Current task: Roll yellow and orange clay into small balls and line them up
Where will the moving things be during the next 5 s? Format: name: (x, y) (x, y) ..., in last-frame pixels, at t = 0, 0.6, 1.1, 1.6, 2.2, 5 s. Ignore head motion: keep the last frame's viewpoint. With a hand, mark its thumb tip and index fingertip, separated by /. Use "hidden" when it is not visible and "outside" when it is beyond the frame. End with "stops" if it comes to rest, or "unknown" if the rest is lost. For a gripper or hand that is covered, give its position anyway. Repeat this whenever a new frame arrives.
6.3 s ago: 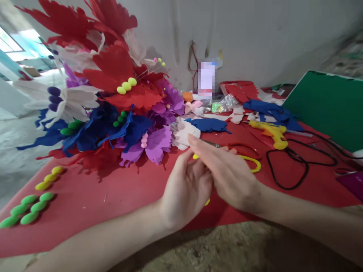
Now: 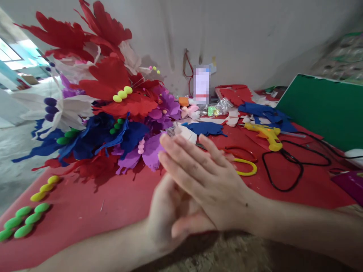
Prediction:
small yellow clay ball: hidden hidden (188, 189) (159, 180) (167, 186) (163, 186)
left hand: (219, 164)/(245, 168) (209, 163)/(214, 154) (180, 163)/(204, 162) (174, 181)/(178, 176) (169, 182)/(178, 166) unknown

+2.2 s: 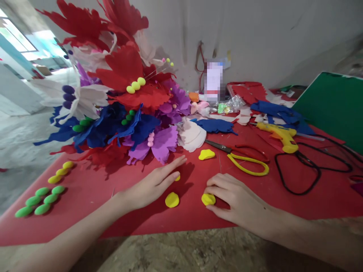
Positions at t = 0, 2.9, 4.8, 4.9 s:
small yellow clay piece: (208, 199) (213, 193) (208, 193) (210, 190)
right hand: (210, 200)/(208, 200) (190, 225)/(191, 158) unknown

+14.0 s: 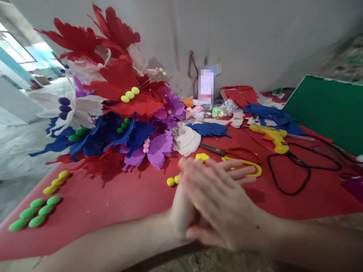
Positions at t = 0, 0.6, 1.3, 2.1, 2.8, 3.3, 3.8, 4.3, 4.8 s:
small yellow clay ball: (171, 182) (171, 182) (171, 182) hidden hidden (62, 214) (64, 204) (65, 195) (67, 187)
small yellow clay piece: (177, 179) (177, 179) (179, 180) (179, 181) (122, 195) (69, 207) (71, 196) (72, 187) (73, 180)
small yellow clay piece: (196, 206) (212, 175) (187, 176) (185, 177) (183, 178) (82, 197) (69, 178) (75, 176) (77, 173)
left hand: (211, 159)/(244, 162) (169, 178)/(178, 174) (179, 184)/(177, 180) (190, 185)/(182, 178) (185, 185)/(178, 181) (79, 200)/(77, 201) (76, 176)/(66, 182) (82, 171)/(69, 181) (36, 179)/(36, 191)
right hand: (187, 232)/(175, 181) (204, 178)/(199, 172) (184, 182)/(184, 178) (192, 179)/(188, 172) (188, 178)/(184, 176) (134, 211)/(129, 207) (117, 219)/(114, 220) stops

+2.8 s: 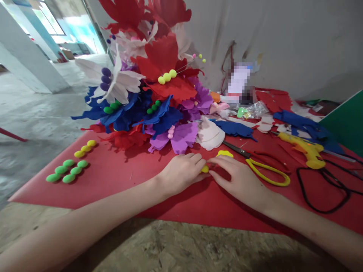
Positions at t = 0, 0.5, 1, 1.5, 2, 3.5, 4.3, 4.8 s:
small yellow clay ball: hidden (93, 176) (93, 167) (94, 160) (94, 154) stops
small yellow clay piece: (147, 171) (100, 171) (100, 162) (100, 155) (100, 148) stops
small yellow clay piece: (205, 169) (110, 165) (98, 146) (102, 145) stops
larger yellow clay lump: (225, 154) (225, 154) (225, 154) (225, 154) (225, 154) (226, 176) (245, 153) (241, 164)
left hand: (208, 176)/(199, 171) (110, 167)/(106, 168) (106, 145)/(95, 149) (110, 142)/(96, 149) (76, 138)/(73, 150) (204, 178)/(207, 183) (198, 177)/(203, 179) (181, 165)/(193, 155)
right hand: (213, 170)/(207, 167) (158, 189)/(152, 184) (139, 193)/(135, 193) (139, 193)/(136, 194) (141, 194)/(137, 195) (232, 178)/(223, 177) (238, 147)/(237, 155) (233, 152)/(238, 166)

